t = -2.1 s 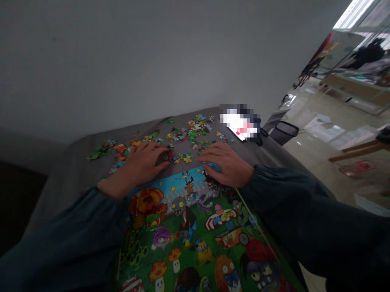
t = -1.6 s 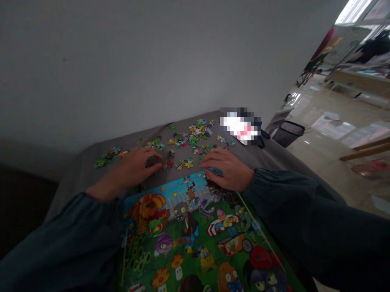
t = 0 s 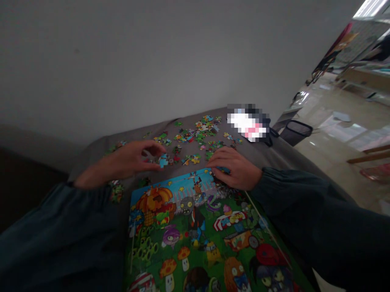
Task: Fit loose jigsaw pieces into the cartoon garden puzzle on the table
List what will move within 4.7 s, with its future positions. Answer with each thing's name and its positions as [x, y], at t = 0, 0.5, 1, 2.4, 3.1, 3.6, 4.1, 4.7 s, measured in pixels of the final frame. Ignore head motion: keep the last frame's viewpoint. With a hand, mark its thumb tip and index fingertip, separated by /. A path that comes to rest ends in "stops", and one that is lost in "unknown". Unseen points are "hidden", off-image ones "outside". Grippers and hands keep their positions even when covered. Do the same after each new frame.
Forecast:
light blue jigsaw piece: [163, 161] [186, 164] hidden hidden hidden hidden hidden hidden
orange pumpkin jigsaw piece: [131, 149] [131, 149] [131, 149] hidden hidden hidden [128, 162] [130, 163]
left hand: [164, 166]/[163, 155] [193, 173]/[200, 167] [188, 182]/[193, 162] [136, 163]/[138, 159] [130, 143]/[128, 144] [142, 145]/[138, 143] [135, 163]/[130, 163] [133, 165]/[133, 162]
right hand: [212, 169]/[206, 170] [211, 175]/[202, 175] [208, 195]/[197, 187] [210, 188]/[199, 183] stops

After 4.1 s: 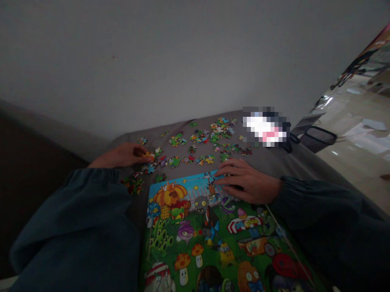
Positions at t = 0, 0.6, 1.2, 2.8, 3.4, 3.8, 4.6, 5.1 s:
orange and green jigsaw piece: hidden hidden hidden [137, 186] [153, 188] [174, 199] [182, 203] [183, 204]
orange pumpkin jigsaw piece: [148, 157] [150, 158] [144, 146] hidden hidden hidden hidden hidden
left hand: [153, 158]/[148, 158] [151, 160]/[151, 157] [145, 147]/[142, 147] [140, 191]/[130, 187] [159, 194]/[146, 201] [179, 201]/[173, 203] [178, 201]/[185, 200] [181, 203]/[190, 201]

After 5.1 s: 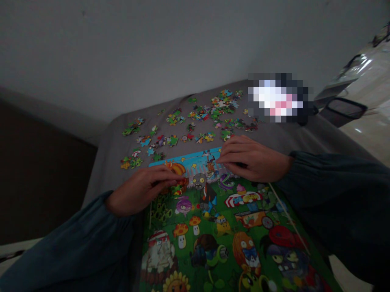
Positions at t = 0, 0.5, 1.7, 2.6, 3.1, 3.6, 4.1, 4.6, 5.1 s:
orange pumpkin jigsaw piece: hidden hidden [172, 163] [166, 162] [166, 165] [164, 162] [167, 175] [166, 175] [169, 170]
left hand: [177, 180]/[188, 179] [174, 172]/[180, 167] [172, 164]/[175, 148] [165, 161]/[162, 164] [166, 164]/[162, 170] [161, 163]/[158, 164] [152, 157]/[152, 159] [171, 181]/[168, 170] [166, 167]/[163, 167]

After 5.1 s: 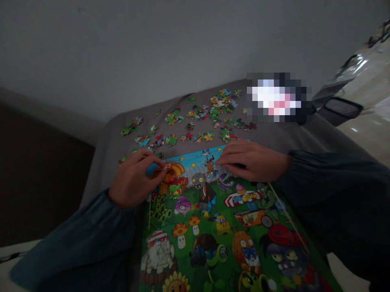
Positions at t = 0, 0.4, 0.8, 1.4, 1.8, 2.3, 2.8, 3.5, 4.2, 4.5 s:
dark orange jigsaw piece: hidden hidden hidden hidden hidden hidden [150, 157] [166, 165] [172, 169] [174, 172]
left hand: [165, 167]/[162, 167] [158, 166]/[162, 170] [152, 157]/[159, 157] [166, 170]/[164, 165] [164, 169]/[165, 163] [149, 169]/[162, 165] [158, 157]/[158, 145] [168, 164]/[164, 169] [172, 169]/[167, 170] [174, 171]/[166, 174]

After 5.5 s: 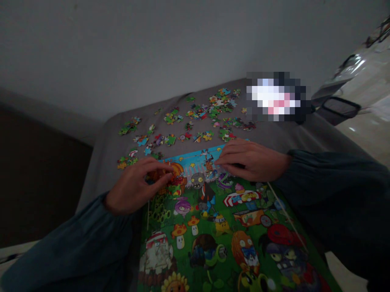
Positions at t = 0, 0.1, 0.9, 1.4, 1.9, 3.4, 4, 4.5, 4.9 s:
yellow-orange jigsaw piece: hidden hidden hidden hidden hidden [157, 160] [162, 154] [163, 167] [161, 170]
left hand: [174, 174]/[174, 172] [175, 177]/[175, 175] [175, 179]/[183, 179] [180, 186]/[187, 180] [181, 182]/[187, 178] [160, 160]/[160, 146] [155, 157]/[160, 144] [161, 168]/[161, 152] [161, 172]/[171, 164]

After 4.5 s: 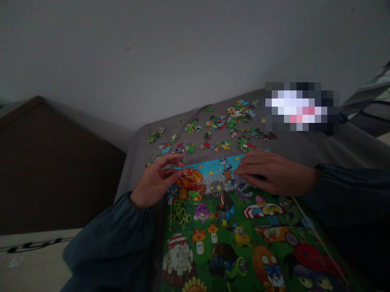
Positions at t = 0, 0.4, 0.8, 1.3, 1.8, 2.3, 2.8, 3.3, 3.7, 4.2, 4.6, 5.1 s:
yellow-orange jigsaw piece: [185, 172] [183, 175] [188, 176] [189, 186] [183, 177] [181, 175] [186, 176] [185, 176] [181, 170] [187, 178] [183, 173] [187, 175]
left hand: [184, 173]/[184, 159] [183, 177]/[192, 170] [186, 179]/[187, 178] [189, 185]/[186, 188] [180, 176]/[182, 175] [177, 172]/[184, 169] [186, 174]/[189, 171] [187, 173]/[189, 171] [178, 166]/[183, 161] [183, 177]/[190, 178] [180, 169]/[186, 168] [185, 175]/[186, 175]

